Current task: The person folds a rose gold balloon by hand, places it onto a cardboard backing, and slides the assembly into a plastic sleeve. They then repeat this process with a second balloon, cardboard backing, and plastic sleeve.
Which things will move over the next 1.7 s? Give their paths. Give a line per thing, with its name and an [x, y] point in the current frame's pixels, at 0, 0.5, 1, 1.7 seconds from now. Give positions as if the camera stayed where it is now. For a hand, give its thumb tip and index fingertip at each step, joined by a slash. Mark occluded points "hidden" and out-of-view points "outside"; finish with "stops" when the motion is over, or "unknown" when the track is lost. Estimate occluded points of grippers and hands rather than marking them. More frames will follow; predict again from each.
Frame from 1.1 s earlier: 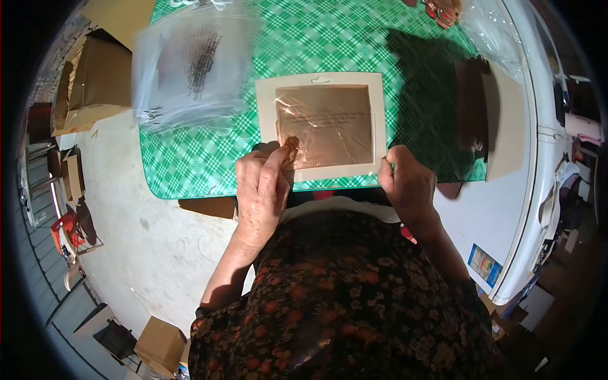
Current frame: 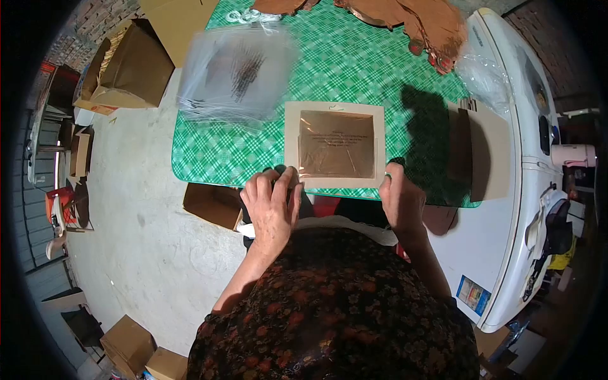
packaged rose gold balloon on cardboard backing: [335, 144] [333, 148] [332, 147] [310, 164]
left hand: [299, 188]/[289, 166] [295, 191]/[280, 177] [293, 189]/[284, 192] [296, 199]/[302, 190]
right hand: [390, 179]/[388, 171] [387, 180]/[386, 174] [386, 183]/[385, 175] [366, 193]/[378, 177]

